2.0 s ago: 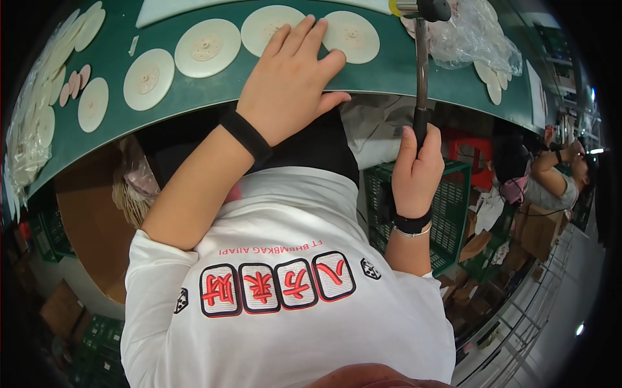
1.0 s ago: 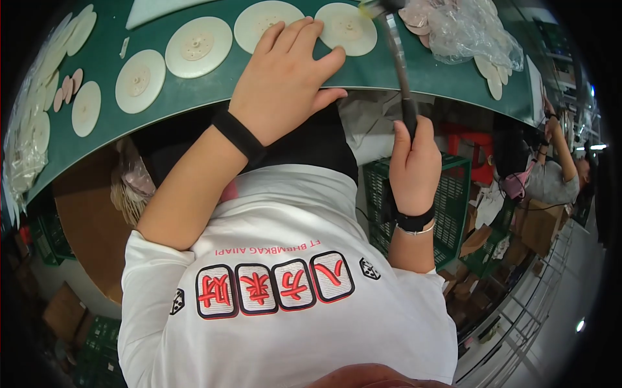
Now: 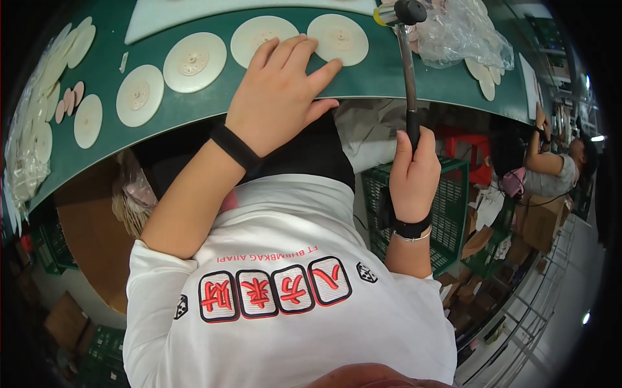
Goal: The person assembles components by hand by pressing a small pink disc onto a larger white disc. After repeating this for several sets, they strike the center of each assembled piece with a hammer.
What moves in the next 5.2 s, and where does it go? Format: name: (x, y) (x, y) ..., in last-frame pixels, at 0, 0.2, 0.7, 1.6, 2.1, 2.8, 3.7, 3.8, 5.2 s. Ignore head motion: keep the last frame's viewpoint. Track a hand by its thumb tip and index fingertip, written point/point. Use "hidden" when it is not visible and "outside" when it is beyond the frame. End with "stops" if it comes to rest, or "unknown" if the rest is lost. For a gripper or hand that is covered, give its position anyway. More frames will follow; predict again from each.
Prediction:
mallet with black and yellow head: (408, 76) (383, 82) (406, 91) (399, 93) (363, 87) (387, 92) (403, 67) (407, 64) (410, 10)
white disc with pink center: (337, 40) (337, 40) (337, 40) (337, 40) (337, 40) (337, 40) (337, 40) (337, 40) (281, 46)
left hand: (328, 100)/(338, 62) (327, 100)/(335, 63) (327, 100)/(325, 63) (329, 101)/(327, 62) (328, 101)/(328, 63) (327, 100)/(329, 62) (331, 95)/(329, 56) (333, 92)/(328, 52) (263, 52)/(270, 27)
right hand: (402, 134)/(409, 131) (390, 137)/(401, 138) (391, 150)/(399, 148) (385, 150)/(394, 142) (371, 142)/(380, 138) (376, 144)/(385, 139) (383, 121)/(387, 118) (386, 117)/(389, 115) (393, 54)/(387, 56)

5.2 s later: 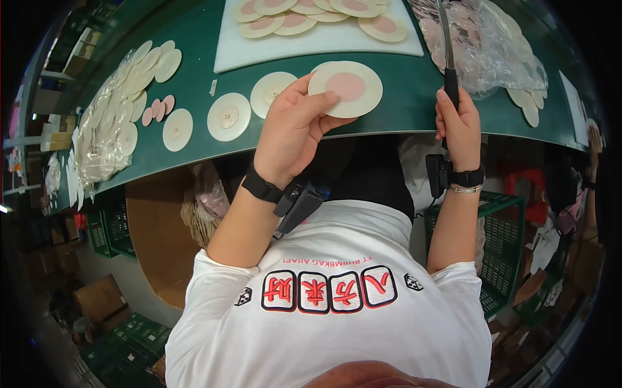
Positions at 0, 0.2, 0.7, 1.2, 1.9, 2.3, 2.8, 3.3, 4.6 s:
mallet with black and yellow head: (448, 47) (448, 46) (447, 45) (457, 48) (386, 101) (384, 106) (384, 97) (379, 97) (397, 105)
white disc with pink center: (345, 89) (341, 90) (284, 5) outside hidden hidden hidden hidden hidden
left hand: (332, 93)/(336, 71) (334, 95)/(335, 72) (286, 14)/(280, 0) (339, 129)/(327, 93) (353, 137)/(334, 98) (353, 136)/(334, 98) (354, 138)/(334, 102) (351, 138)/(331, 115) (336, 138)/(352, 104)
right hand: (439, 91)/(436, 93) (438, 92)/(436, 94) (436, 94)/(435, 92) (444, 101)/(440, 99) (408, 164)/(413, 140) (409, 160)/(413, 137) (402, 155)/(406, 132) (403, 158)/(407, 135) (414, 166)/(419, 139)

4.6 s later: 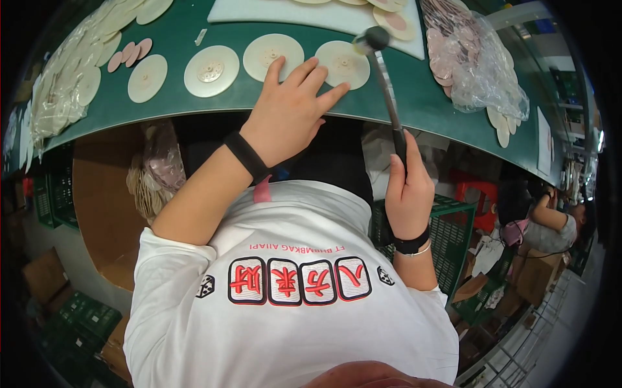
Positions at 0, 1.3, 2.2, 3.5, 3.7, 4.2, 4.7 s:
mallet with black and yellow head: (389, 97) (392, 106) (387, 116) (381, 117) (411, 102) (425, 56) (425, 52)
white disc with pink center: (342, 65) (342, 65) (342, 65) (342, 65) (342, 76) (314, 56) (308, 59)
left hand: (318, 115)/(346, 85) (315, 119)/(330, 88) (312, 118)/(332, 88) (315, 119)/(333, 87) (320, 121)/(334, 85) (302, 71)/(306, 43) (295, 65)/(304, 44)
right hand: (393, 158)/(403, 133) (404, 167)/(415, 143) (404, 178)/(414, 151) (399, 177)/(407, 152) (406, 167)/(416, 144) (422, 110)/(427, 92) (427, 96)/(420, 82)

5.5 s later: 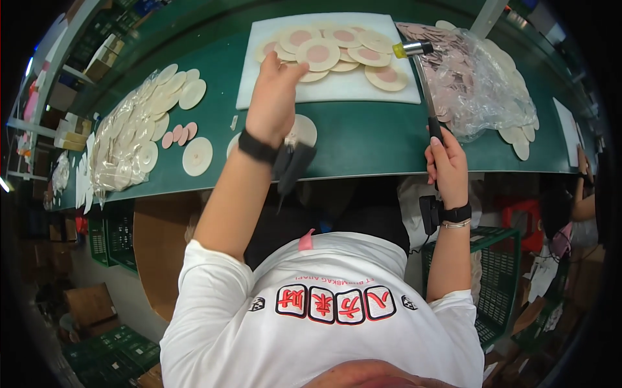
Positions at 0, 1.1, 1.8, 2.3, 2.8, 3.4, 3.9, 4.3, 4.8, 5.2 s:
mallet with black and yellow head: hidden (337, 145) (331, 137) (324, 145) (319, 150) (352, 130) (340, 138) (337, 152) (338, 158) (342, 157)
left hand: (305, 66)/(293, 49) (315, 182)/(297, 147) (315, 182)/(295, 147) (314, 183)/(295, 151) (314, 183)/(295, 156) (306, 183)/(295, 153) (312, 188)/(310, 151) (306, 187)/(301, 157) stops

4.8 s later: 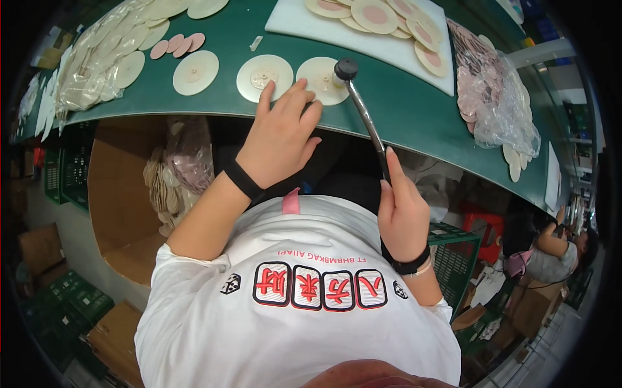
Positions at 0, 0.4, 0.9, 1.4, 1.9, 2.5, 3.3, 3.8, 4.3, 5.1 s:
mallet with black and yellow head: (366, 118) (373, 119) (396, 108) (373, 108) (383, 113) (362, 124) (445, 73) (448, 74) (450, 72) (355, 104)
white disc with pink center: (323, 81) (323, 81) (323, 81) (323, 81) (323, 81) (323, 81) (298, 66) (313, 81) (354, 18) (354, 18)
white disc with pink center: (264, 79) (264, 79) (264, 79) (264, 79) (264, 79) (264, 79) (264, 79) (264, 79) (264, 79) (291, 83)
left hand: (313, 140)/(319, 110) (312, 137)/(321, 107) (312, 134)/(320, 108) (311, 133)/(320, 108) (309, 134)/(320, 107) (309, 133)/(318, 104) (290, 73)/(293, 46) (311, 85)/(310, 57) (344, 58)/(332, 24) (289, 129)/(288, 95)
right hand: (387, 187)/(394, 150) (387, 191)/(393, 155) (397, 183)/(407, 146) (391, 178)/(401, 140) (391, 189)/(402, 152) (386, 185)/(393, 149) (435, 114)/(442, 95) (434, 115)/(443, 97) (433, 116)/(443, 97) (384, 162)/(394, 131)

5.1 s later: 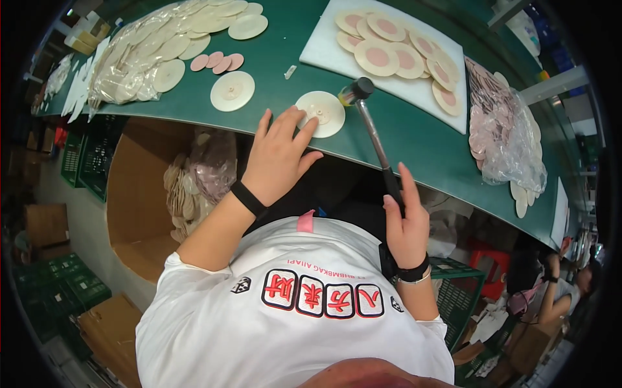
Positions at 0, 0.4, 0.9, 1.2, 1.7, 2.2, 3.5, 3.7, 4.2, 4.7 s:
mallet with black and yellow head: (375, 138) (367, 137) (358, 135) (356, 133) (347, 137) (349, 132) (366, 132) (356, 130) (369, 131) (370, 135)
left hand: (314, 155)/(315, 123) (309, 153)/(318, 121) (304, 152)/(315, 120) (304, 152)/(313, 123) (303, 152)/(311, 124) (301, 151)/(312, 125) (311, 155)/(321, 128) stops
right hand: (397, 194)/(408, 166) (382, 199)/(386, 165) (383, 193)/(380, 160) (384, 190)/(382, 157) (374, 193)/(374, 158) (371, 191)/(367, 156) (380, 193)/(387, 160) (375, 191)/(377, 157) (381, 194)/(381, 160) (381, 203)/(384, 167)

